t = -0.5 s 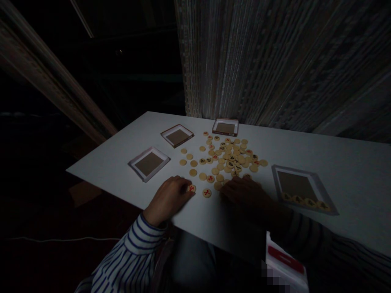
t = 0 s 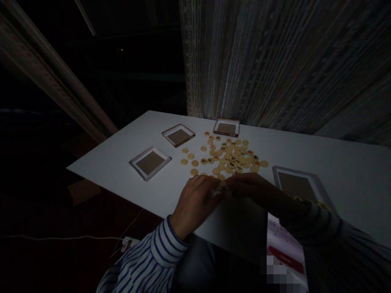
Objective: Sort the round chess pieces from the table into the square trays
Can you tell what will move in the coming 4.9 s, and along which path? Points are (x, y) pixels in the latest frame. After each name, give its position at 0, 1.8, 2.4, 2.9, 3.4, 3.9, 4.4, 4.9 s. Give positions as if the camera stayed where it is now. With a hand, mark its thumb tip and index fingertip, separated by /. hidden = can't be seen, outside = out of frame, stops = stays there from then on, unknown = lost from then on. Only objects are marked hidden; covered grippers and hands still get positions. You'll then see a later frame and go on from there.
round wooden chess piece with black character: hidden hidden hidden hidden (242, 165) (247, 166) (305, 178) (289, 188)
left hand: (223, 197)/(222, 184) (280, 180)/(278, 172) (277, 181)/(278, 173) (261, 177)/(261, 171) (228, 167)/(228, 163) (236, 164)/(236, 162) (300, 178)/(298, 180) (287, 189)/(287, 191)
right hand: (227, 184)/(226, 192) (293, 191)/(288, 191) (289, 190)/(288, 191) (292, 178)/(284, 181) (247, 170)/(243, 170) (250, 170)/(248, 167) (308, 187)/(298, 175) (304, 191)/(298, 192)

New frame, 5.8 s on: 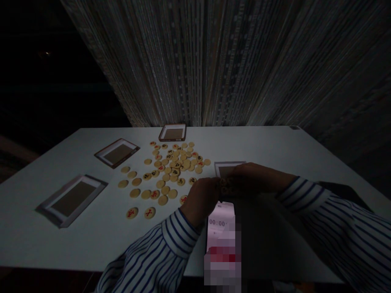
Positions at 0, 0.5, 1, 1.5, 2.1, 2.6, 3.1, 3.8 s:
round wooden chess piece with black character: hidden hidden hidden hidden hidden hidden (179, 165) (196, 168)
left hand: (220, 186)/(226, 185) (220, 185)/(225, 187) (221, 185)/(222, 188) (211, 182)/(215, 179) (167, 167)/(170, 162) (164, 170)/(170, 166) (160, 170)/(165, 166) (193, 167)/(197, 172)
right hand: (234, 184)/(230, 185) (234, 183)/(233, 186) (236, 184)/(233, 187) (229, 174)/(227, 176) (188, 168)/(187, 167) (186, 175)/(187, 174) (181, 170)/(181, 169) (194, 174)/(193, 167)

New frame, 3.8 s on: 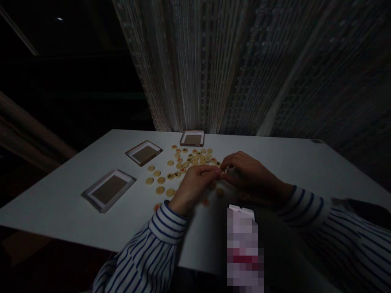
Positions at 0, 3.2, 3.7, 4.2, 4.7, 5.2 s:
round wooden chess piece with black character: (224, 172) hidden (259, 190) stops
left hand: (220, 170)/(223, 175) (246, 183)/(245, 186) (230, 194)/(231, 200) (230, 209)/(233, 209) (228, 211)/(232, 210) (221, 205)/(224, 213)
right hand: (222, 177)/(220, 171) (268, 191)/(260, 190) (279, 206)/(272, 206) (274, 209)/(267, 208) (282, 203)/(274, 198) (286, 204)/(279, 200)

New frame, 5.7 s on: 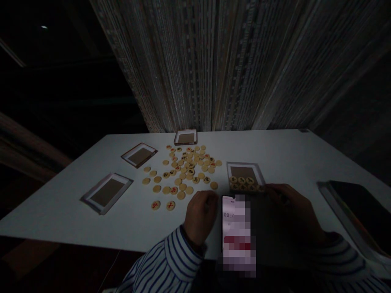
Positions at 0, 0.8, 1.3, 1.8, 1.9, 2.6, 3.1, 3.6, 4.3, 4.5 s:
left hand: (213, 198)/(216, 200) (196, 216)/(200, 209) (194, 220)/(199, 219) (169, 223)/(175, 219) (166, 215)/(171, 211) (163, 169)/(166, 164) (164, 166)/(167, 165) (163, 166)/(166, 165) (160, 166)/(163, 165) (153, 163)/(156, 163)
right hand: (269, 192)/(264, 188) (267, 196)/(263, 192) (256, 203)/(255, 197) unknown

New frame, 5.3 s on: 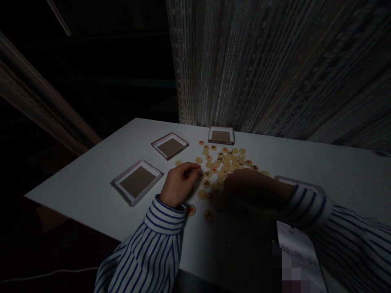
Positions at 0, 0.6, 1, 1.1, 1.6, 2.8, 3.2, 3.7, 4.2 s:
round wooden chess piece with red character: (211, 197) (211, 197) (211, 197) (211, 197) (211, 197) (211, 197) (211, 197) (219, 195) (181, 197)
left hand: (200, 170)/(201, 169) (216, 200)/(218, 197) (224, 206)/(222, 208) (224, 207)/(221, 207) (219, 208)/(221, 208) (199, 214)/(201, 207) (200, 203)/(204, 197) (220, 203)/(220, 194) (184, 202)/(184, 195)
right hand: (232, 192)/(227, 194) (234, 195)/(231, 196) (236, 199)/(231, 201) (236, 201)/(232, 205) (239, 204)/(239, 206) (225, 216)/(229, 216) (223, 196)/(224, 195) (224, 195)/(224, 202) (223, 188)/(219, 191)

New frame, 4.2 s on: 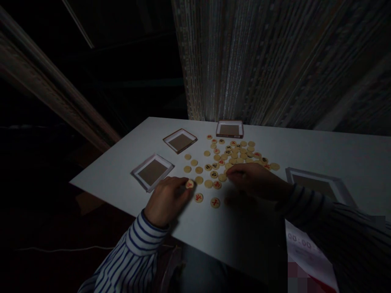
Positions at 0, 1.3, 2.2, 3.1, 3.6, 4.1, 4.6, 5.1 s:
round wooden chess piece with black character: (199, 180) (200, 179) hidden hidden (181, 186) stops
round wooden chess piece with red character: (208, 184) (208, 184) (196, 175) (196, 179) hidden hidden hidden hidden
round wooden chess piece with red character: hidden hidden hidden (211, 173) (228, 177) (224, 180) (221, 182) (219, 184)
round wooden chess piece with black character: hidden hidden hidden hidden hidden hidden (237, 169) (210, 161)
left hand: (193, 189)/(193, 183) (199, 183)/(199, 176) (193, 184)/(192, 173) (201, 183)/(199, 177) (229, 181)/(228, 175) (231, 185)/(225, 184) (238, 175)/(237, 168) (213, 163)/(210, 161)
right hand: (229, 177)/(226, 180) (214, 180)/(212, 181) (197, 171)/(197, 177) (211, 174)/(210, 175) (232, 172)/(230, 177) (239, 178)/(238, 175) (239, 169)/(236, 172) (241, 171)/(236, 172)

